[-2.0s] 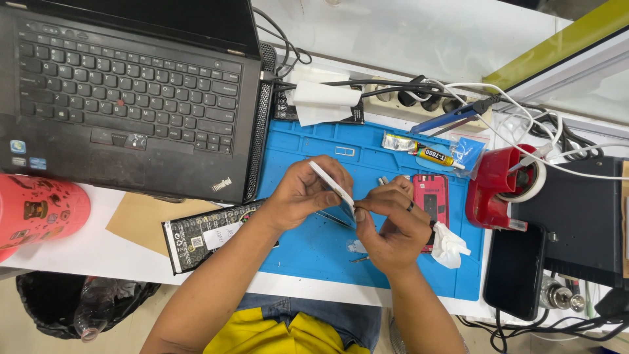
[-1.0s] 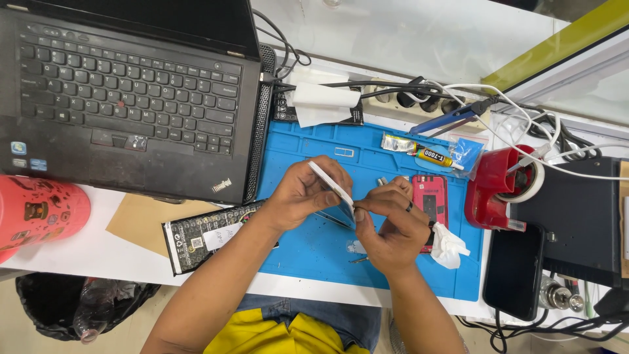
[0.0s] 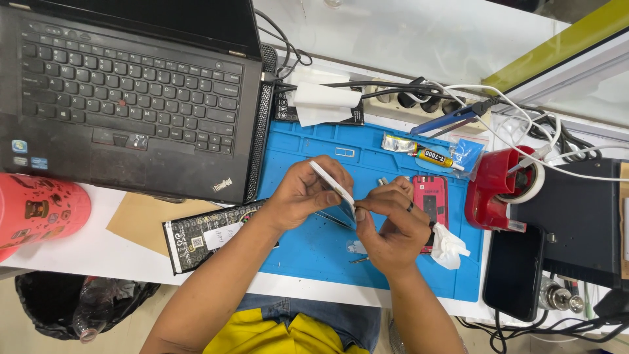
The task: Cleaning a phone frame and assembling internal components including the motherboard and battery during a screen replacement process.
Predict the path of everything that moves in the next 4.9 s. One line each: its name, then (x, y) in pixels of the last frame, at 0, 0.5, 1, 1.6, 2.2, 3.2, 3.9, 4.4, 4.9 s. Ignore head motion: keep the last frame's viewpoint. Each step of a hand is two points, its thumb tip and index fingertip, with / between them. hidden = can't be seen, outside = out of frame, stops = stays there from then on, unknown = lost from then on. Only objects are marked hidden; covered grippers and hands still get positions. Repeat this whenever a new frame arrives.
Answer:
white smartphone with open back: (333, 184) (333, 181) (347, 164) (329, 151) (315, 134) (320, 151) (315, 159) (312, 153) (307, 146)
black charging cable: hidden hidden hidden hidden hidden (433, 308) (403, 328) outside (476, 317)
left hand: (345, 195)/(343, 190) (342, 188)/(341, 182) (325, 166)/(335, 122) (332, 155)/(342, 142) (313, 143)/(326, 114) (314, 158)/(324, 134) (309, 160)/(324, 136) (309, 159)/(321, 135) (301, 152)/(315, 128)
right hand: (360, 204)/(355, 206) (364, 200)/(353, 197) (357, 179)/(358, 167) (343, 175)/(360, 161) (392, 321)/(384, 329) (430, 301)/(426, 293) (388, 334)/(387, 327) outside (557, 309)/(589, 289)

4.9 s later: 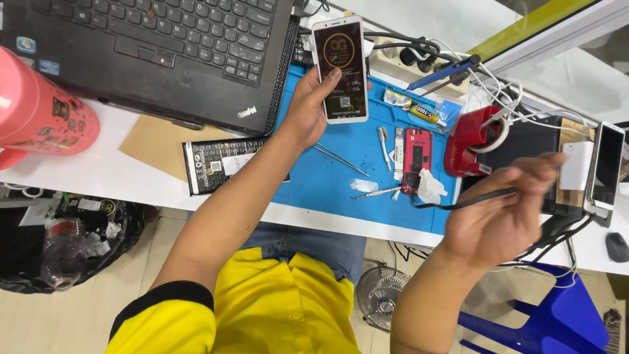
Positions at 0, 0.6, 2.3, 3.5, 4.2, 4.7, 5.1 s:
black charging cable: (477, 200) (406, 251) (397, 264) (452, 150) (427, 176) (404, 227) (387, 220)
left hand: (339, 73)/(346, 57) (341, 72)/(346, 57) (345, 74)/(351, 59) (346, 70)/(358, 59) (346, 73)/(354, 60) (346, 73)/(355, 60) (354, 72)/(363, 66)
right hand: (536, 182)/(561, 159) (435, 237)/(435, 229) (395, 269)/(394, 268) (509, 122)/(493, 113) (409, 197)/(412, 182) (439, 204)/(439, 199) (396, 177)/(401, 177)

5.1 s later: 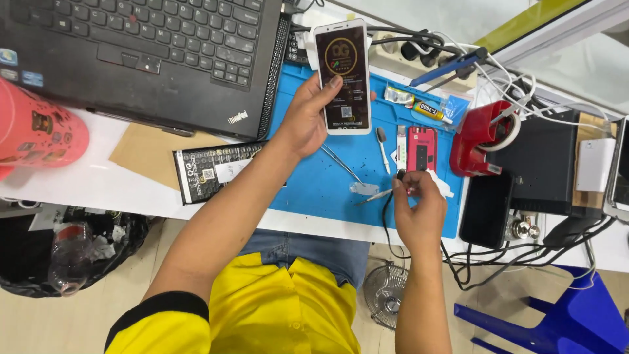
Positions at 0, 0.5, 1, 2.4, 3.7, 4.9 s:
white smartphone with open back: (344, 78) (354, 108) (351, 118) (357, 153) (386, 229) (352, 157)
black charging cable: (386, 231) (388, 212) (382, 220) (357, 253) (378, 281) (369, 259)
left hand: (344, 80)/(355, 73) (344, 104)/(371, 94) (339, 114)/(368, 102) (351, 161)/(365, 143) (366, 235)/(377, 234) (356, 180)/(364, 149)
right hand: (395, 185)/(400, 185) (376, 188)/(378, 179) (369, 197)/(372, 194) (369, 197)/(370, 191) (396, 219)/(401, 208) (362, 202)/(375, 191)

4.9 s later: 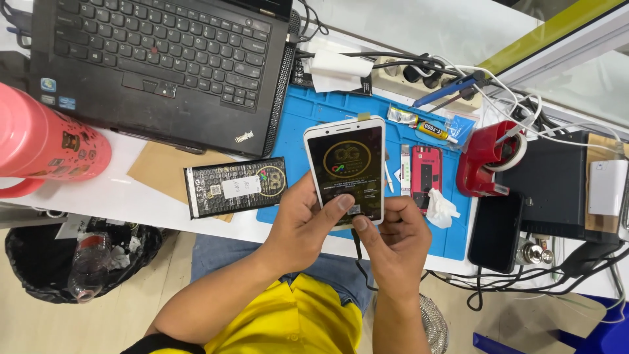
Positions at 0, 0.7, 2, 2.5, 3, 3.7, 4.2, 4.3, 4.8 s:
white smartphone with open back: (347, 174) (356, 186) (358, 183) (360, 180) (336, 182) (313, 188) (350, 217) (350, 212) (347, 219)
black charging cable: (364, 275) (360, 273) (351, 275) (353, 273) (404, 292) (340, 263) (350, 293) stops
left hand: (348, 197)/(358, 167) (350, 202)/(360, 166) (343, 188)/(366, 164) (328, 192)/(336, 150) (345, 207)/(340, 147) (324, 194)/(346, 163) (352, 228)/(366, 232) (352, 227)/(360, 235) (353, 230)/(378, 235)
right hand: (358, 218)/(372, 208) (363, 211)/(364, 204) (359, 203)/(362, 195) (362, 206)/(368, 197) (344, 201)/(349, 201) (320, 238)/(335, 205) (339, 221)/(365, 177) (338, 219)/(366, 178) (361, 214)/(375, 169)

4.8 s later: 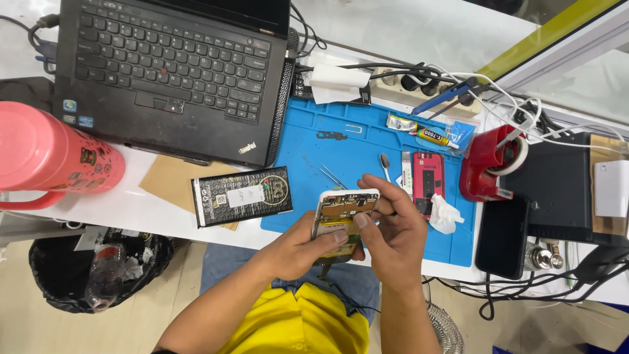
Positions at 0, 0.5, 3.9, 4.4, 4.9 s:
white smartphone with open back: (342, 225) (319, 197) (320, 191) stops
black charging cable: (348, 299) (335, 290) stops
left hand: (348, 235)/(374, 240) (329, 192)/(347, 180) (325, 186)/(345, 171) stops
right hand: (356, 219)/(369, 176) (364, 225)/(376, 208) unknown

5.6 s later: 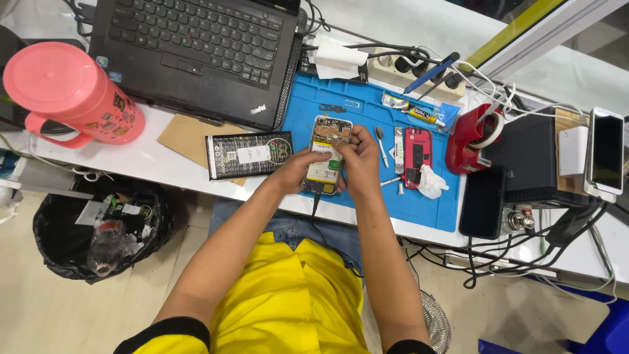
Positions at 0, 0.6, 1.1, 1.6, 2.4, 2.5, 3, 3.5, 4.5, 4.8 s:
white smartphone with open back: (326, 155) (328, 158) (321, 145) (349, 134) (335, 145) (335, 146) (337, 149) (338, 149) (340, 151) (332, 155)
black charging cable: (320, 234) (318, 234) (395, 277) (346, 230) (338, 203) (338, 205) (336, 229) (339, 232) (336, 231) (399, 264)
left hand: (332, 157)/(340, 153) (326, 160)/(335, 154) (323, 138)/(339, 129) (328, 149)/(329, 119) (318, 145)/(332, 129) (320, 147)/(334, 137) (326, 146)/(339, 145) (326, 146)/(338, 145) (326, 149)/(339, 147) (309, 140)/(332, 133)
right hand: (334, 140)/(339, 136) (326, 142)/(340, 137) (318, 181)/(318, 159) (350, 156)/(353, 146) (343, 166)/(344, 160) (341, 167)/(342, 160) (341, 165)/(343, 158) (341, 166)/(344, 159) (342, 166)/(343, 160) (338, 172)/(341, 167)

